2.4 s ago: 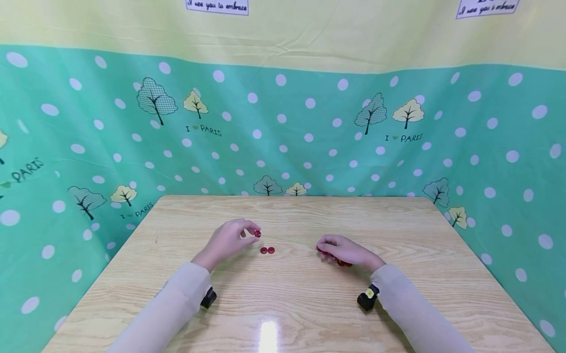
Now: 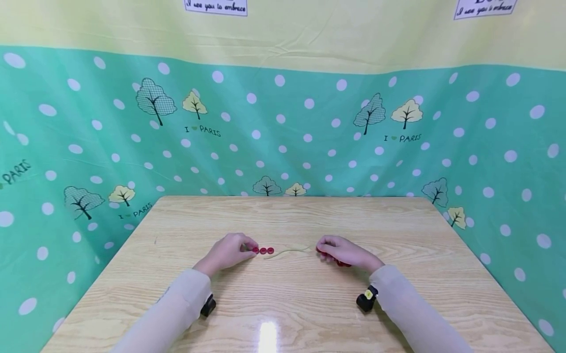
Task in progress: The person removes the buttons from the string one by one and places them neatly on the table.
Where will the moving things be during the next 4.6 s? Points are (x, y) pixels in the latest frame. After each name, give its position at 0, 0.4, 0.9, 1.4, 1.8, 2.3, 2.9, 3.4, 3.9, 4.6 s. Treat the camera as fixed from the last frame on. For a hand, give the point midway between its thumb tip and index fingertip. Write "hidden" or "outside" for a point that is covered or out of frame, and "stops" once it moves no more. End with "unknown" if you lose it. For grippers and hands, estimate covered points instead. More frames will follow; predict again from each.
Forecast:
left hand: (253, 254) (252, 254) (255, 253) (265, 250) (274, 250) (288, 249) (300, 250) (309, 249) (314, 251) (318, 253)

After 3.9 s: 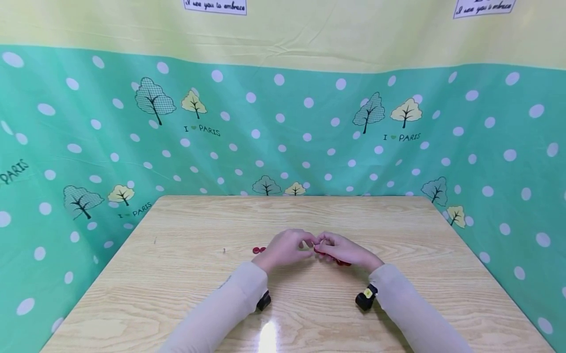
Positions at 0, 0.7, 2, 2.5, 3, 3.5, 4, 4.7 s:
red button: (317, 248) (317, 247) (312, 245) (308, 244) (306, 243) (303, 242) (298, 239) (292, 236)
left hand: (314, 251) (317, 253) (312, 249) (308, 247) (305, 246) (302, 246) (296, 242) (292, 241)

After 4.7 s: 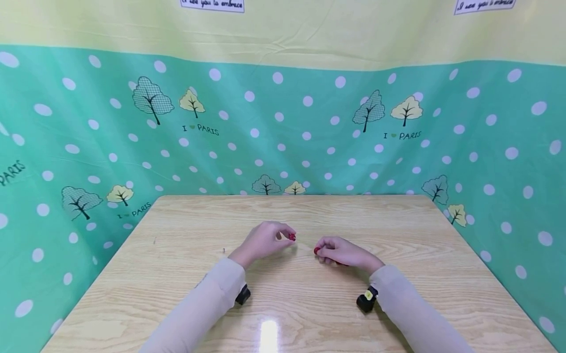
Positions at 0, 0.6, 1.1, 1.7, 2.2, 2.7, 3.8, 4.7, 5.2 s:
red button: (292, 236) (287, 234) (282, 233) (277, 233) (274, 233) (272, 232) (260, 232) (250, 231) (248, 231)
left hand: (291, 241) (286, 238) (282, 237) (277, 236) (274, 236) (271, 236) (259, 236) (249, 235) (247, 236)

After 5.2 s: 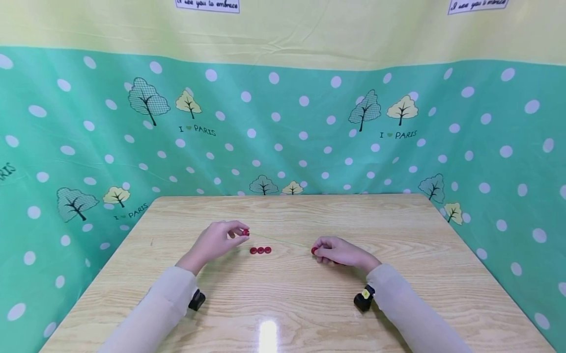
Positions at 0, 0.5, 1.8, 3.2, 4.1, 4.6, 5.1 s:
red button: (245, 231) (245, 237) (245, 249) hidden hidden (245, 250) (245, 250)
left hand: (244, 236) (243, 241) (243, 252) (259, 248) (288, 252) (302, 251) (310, 250)

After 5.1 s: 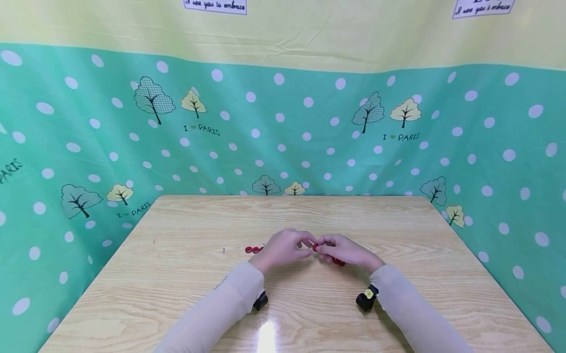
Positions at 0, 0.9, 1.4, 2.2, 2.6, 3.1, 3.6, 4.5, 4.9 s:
red button: (316, 247) (314, 247) (312, 246) (308, 245) (306, 243) (301, 243) (299, 241) (289, 238) (286, 238)
left hand: (312, 250) (314, 251) (311, 249) (307, 248) (304, 247) (300, 247) (297, 246) (287, 243) (284, 242)

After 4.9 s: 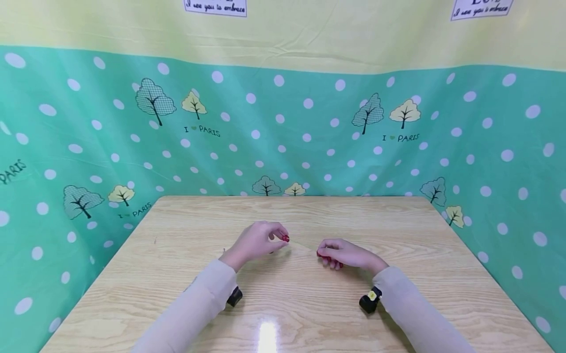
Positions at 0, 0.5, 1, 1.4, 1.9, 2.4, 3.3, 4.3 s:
red button: (286, 238) (280, 235) (275, 234) (269, 233) (264, 234) (257, 235) (250, 236) (243, 239)
left hand: (284, 242) (279, 240) (273, 238) (268, 237) (262, 238) (255, 238) (247, 240) (241, 243)

